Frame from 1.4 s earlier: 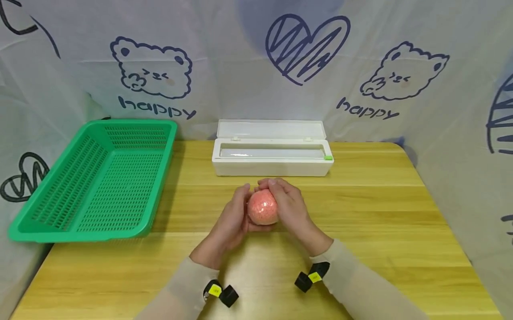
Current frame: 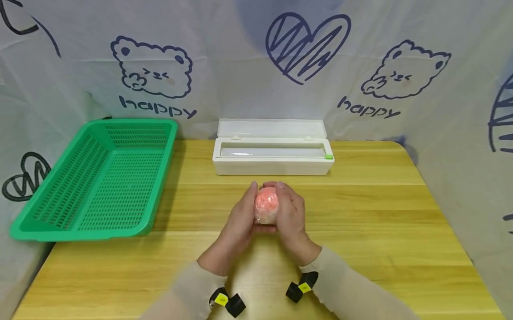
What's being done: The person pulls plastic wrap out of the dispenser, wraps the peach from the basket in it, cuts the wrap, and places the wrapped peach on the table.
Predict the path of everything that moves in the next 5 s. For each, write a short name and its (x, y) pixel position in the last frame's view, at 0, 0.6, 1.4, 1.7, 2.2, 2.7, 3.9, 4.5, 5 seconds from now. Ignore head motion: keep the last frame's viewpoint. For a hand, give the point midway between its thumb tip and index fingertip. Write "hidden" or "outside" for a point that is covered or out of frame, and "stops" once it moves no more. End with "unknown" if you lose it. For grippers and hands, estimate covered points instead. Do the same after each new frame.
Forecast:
pink peach in plastic wrap: (267, 204) (256, 193) (270, 197) (279, 206) (266, 202) stops
left hand: (263, 186) (248, 179) (265, 185) (273, 192) (267, 192) (269, 190) (262, 184) stops
right hand: (268, 184) (276, 180) (277, 179) (268, 186) (279, 173) (266, 180) (268, 178) (265, 178) (265, 181)

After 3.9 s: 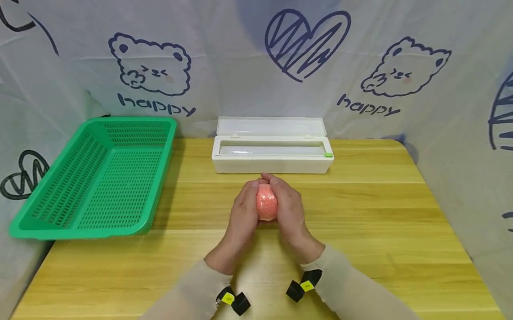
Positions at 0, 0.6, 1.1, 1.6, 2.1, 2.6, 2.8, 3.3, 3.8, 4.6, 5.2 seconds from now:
left hand: (261, 182) (260, 181) (258, 183) (256, 183) (257, 180) (258, 181) (253, 177) (257, 180) (267, 189) (267, 194) (264, 193)
right hand: (267, 176) (265, 176) (264, 180) (266, 181) (264, 177) (270, 176) (269, 174) (265, 194) (284, 172) (270, 193) (270, 196)

